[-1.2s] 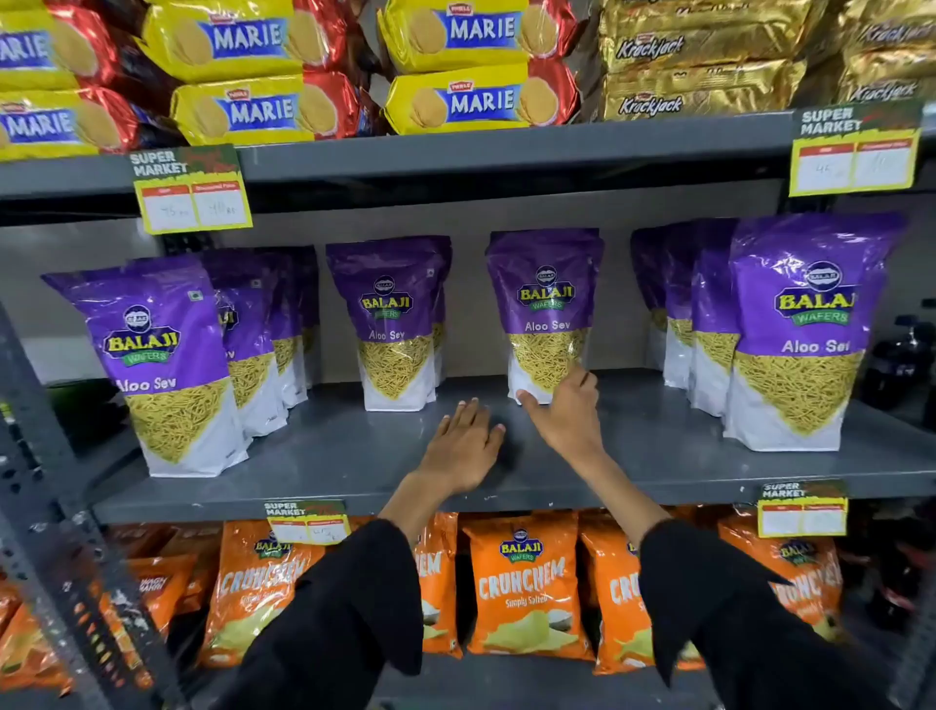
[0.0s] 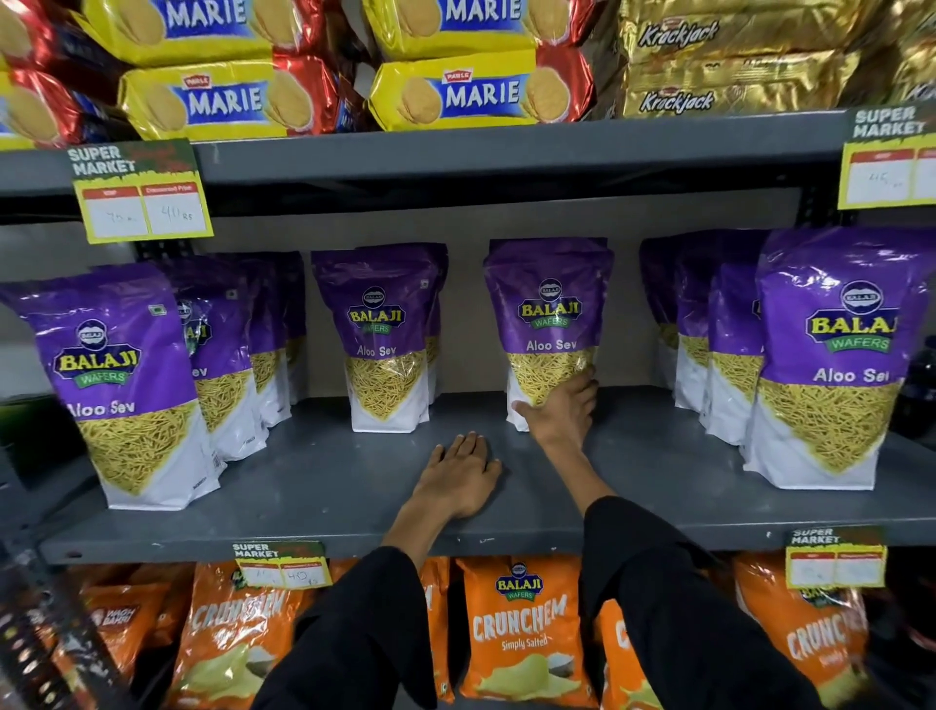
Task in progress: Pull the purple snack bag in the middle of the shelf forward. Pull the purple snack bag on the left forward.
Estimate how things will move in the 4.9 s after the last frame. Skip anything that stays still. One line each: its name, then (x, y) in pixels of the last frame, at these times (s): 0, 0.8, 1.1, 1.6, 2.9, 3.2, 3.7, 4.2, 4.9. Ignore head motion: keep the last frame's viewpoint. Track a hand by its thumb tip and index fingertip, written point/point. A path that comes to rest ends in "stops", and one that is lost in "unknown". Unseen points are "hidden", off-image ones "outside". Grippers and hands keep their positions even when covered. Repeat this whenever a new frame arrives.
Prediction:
purple Balaji Aloo Sev bag: (548, 334) (567, 357) (581, 370) (589, 378) (574, 363) stops
left hand: (496, 459)/(481, 433) (495, 459)/(481, 434) (495, 460)/(480, 440) (500, 462)/(490, 456) (497, 466)/(483, 445) (498, 467)/(484, 447) (494, 467)/(482, 452) (348, 464)/(347, 449) (308, 464)/(312, 452)
right hand: (510, 408)/(596, 373) (522, 449)/(622, 405) (526, 465)/(639, 422) (535, 486)/(654, 430) (522, 447)/(624, 411) (518, 455)/(620, 411) (548, 450)/(621, 415) (385, 425)/(416, 401) (333, 402)/(430, 380)

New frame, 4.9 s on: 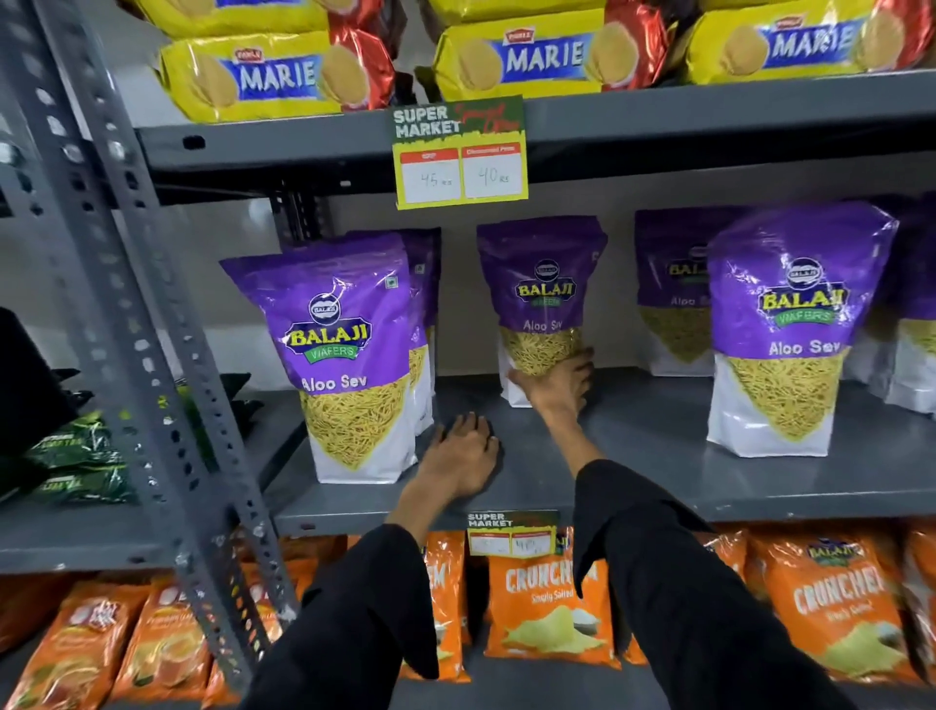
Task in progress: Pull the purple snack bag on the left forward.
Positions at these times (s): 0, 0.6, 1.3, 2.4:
purple Balaji Aloo Sev bag: (543, 310) (545, 315) (561, 342) (565, 349)
right hand: (501, 377)/(594, 353) (507, 382)/(594, 347) (514, 423)/(617, 376) (515, 429)/(621, 383)

